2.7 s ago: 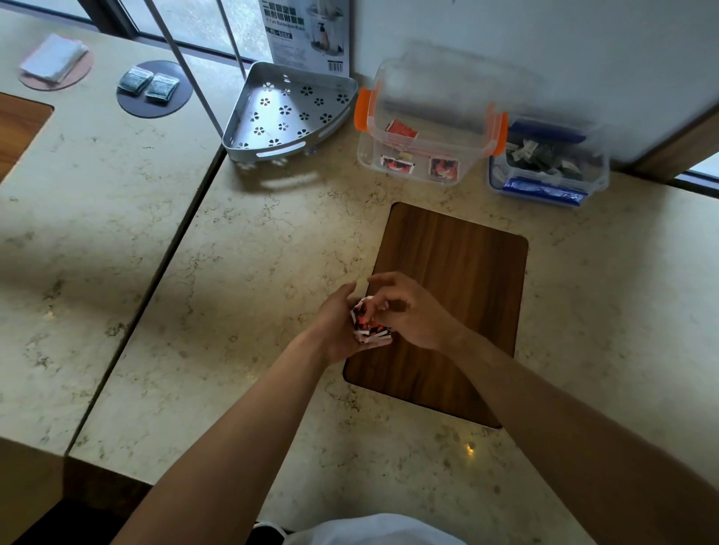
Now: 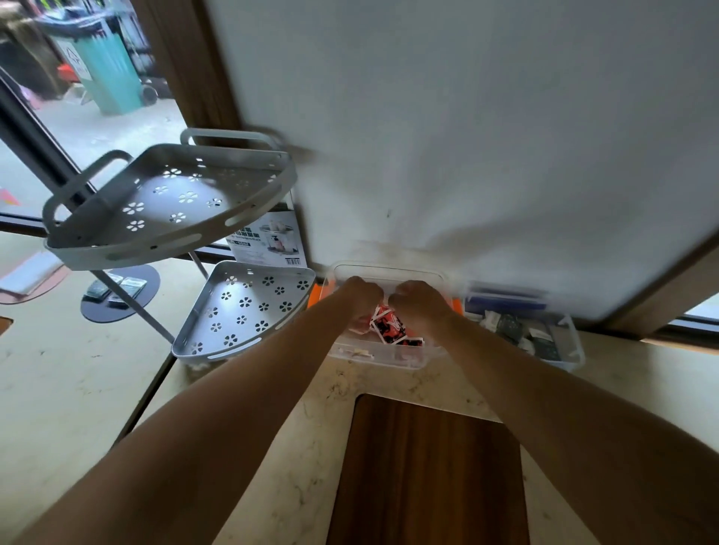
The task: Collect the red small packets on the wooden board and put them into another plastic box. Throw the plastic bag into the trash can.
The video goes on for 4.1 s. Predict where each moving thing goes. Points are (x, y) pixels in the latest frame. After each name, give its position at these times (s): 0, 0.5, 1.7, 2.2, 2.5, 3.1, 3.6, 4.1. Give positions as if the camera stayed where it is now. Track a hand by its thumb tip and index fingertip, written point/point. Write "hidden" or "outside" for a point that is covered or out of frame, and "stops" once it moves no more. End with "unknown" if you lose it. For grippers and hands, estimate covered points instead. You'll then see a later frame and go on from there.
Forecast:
right hand: (395, 298)/(397, 296) (398, 337)/(412, 317) outside/(601, 541) outside outside outside unknown

